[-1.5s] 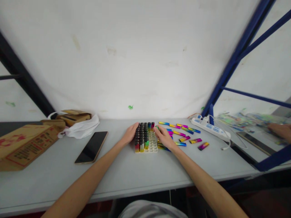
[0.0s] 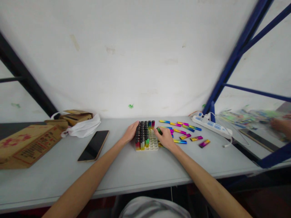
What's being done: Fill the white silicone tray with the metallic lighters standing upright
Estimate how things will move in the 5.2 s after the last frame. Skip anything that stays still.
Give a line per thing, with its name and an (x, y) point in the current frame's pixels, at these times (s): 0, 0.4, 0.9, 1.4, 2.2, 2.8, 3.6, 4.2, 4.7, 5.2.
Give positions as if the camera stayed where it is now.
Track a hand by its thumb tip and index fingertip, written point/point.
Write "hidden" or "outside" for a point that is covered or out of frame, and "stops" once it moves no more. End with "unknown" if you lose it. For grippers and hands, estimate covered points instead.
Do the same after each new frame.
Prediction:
green-gold metallic lighter: (160, 131) (161, 131) (158, 135) (148, 143) stops
blue-gold metallic lighter: (165, 122) (165, 122) (165, 122) (165, 122) (164, 121) (160, 121) (161, 124) (163, 123) (163, 124) (152, 126)
right hand: (154, 129)/(159, 135) (156, 129)/(160, 135) (153, 136)/(157, 140) (148, 147)/(154, 147) (166, 123)/(164, 121) (163, 115)/(160, 118) (156, 123)/(159, 130) (157, 122)/(161, 129) (158, 123)/(161, 128) (152, 125)/(154, 128)

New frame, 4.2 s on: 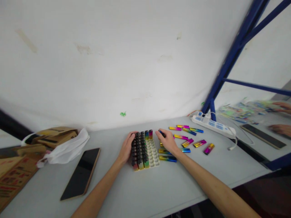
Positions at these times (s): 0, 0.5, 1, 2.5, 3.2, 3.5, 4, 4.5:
blue-gold metallic lighter: (162, 133) (162, 134) (150, 137) (148, 139) stops
blue-gold metallic lighter: (168, 136) (168, 136) (168, 136) (165, 134) (162, 136) (161, 135) (160, 138) (160, 134)
right hand: (156, 132)/(161, 139) (157, 132)/(161, 138) (150, 135)/(153, 138) (167, 134)/(166, 133) (161, 126)/(158, 131) (154, 133)/(158, 139) (153, 135)/(158, 142) (156, 132)/(155, 136)

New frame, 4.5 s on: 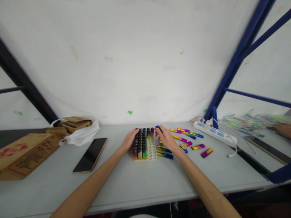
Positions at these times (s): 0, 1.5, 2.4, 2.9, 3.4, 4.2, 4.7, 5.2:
blue-gold metallic lighter: (159, 130) (152, 140) (150, 141) (147, 140) (146, 138) (148, 135) stops
blue-gold metallic lighter: (165, 149) (165, 149) (165, 149) (165, 149) (165, 149) (165, 149) (163, 138) (161, 137)
right hand: (156, 129)/(156, 133) (152, 144)/(153, 142) (152, 144)/(150, 147) (150, 143)/(147, 146) (149, 144)/(147, 147) (167, 147)/(168, 147) (164, 135)/(164, 136) unknown

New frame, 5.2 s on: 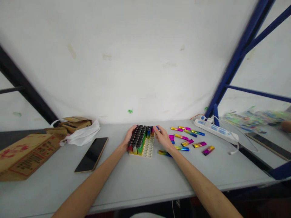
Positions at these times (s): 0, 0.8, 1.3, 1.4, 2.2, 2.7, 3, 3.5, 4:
blue-gold metallic lighter: (162, 136) (158, 134) (158, 135) (158, 135) (150, 137) stops
blue-gold metallic lighter: (182, 148) (182, 148) (182, 148) (182, 148) (182, 148) (182, 148) (180, 147) (174, 140) (159, 134)

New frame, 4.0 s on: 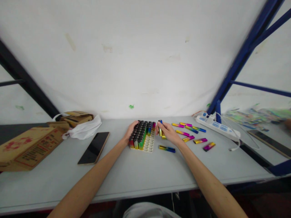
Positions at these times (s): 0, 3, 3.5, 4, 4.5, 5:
blue-gold metallic lighter: (161, 128) (148, 133) stops
blue-gold metallic lighter: (167, 149) (167, 149) (166, 139) (157, 131) (160, 132) (162, 132)
right hand: (158, 123)/(158, 130) (156, 132)/(157, 134) (165, 142)/(164, 139) (156, 127)/(154, 129) (155, 129)/(160, 137) (157, 130)/(160, 137)

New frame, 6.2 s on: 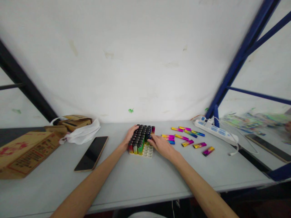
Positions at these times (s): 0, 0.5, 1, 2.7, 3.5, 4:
blue-gold metallic lighter: (191, 134) (192, 133) (192, 133) (158, 137) (159, 135) (151, 140)
right hand: (148, 141)/(150, 141) (175, 132)/(175, 135) (192, 134)/(190, 132) (158, 130)/(158, 141) (159, 129)/(155, 136) (151, 138)/(155, 140)

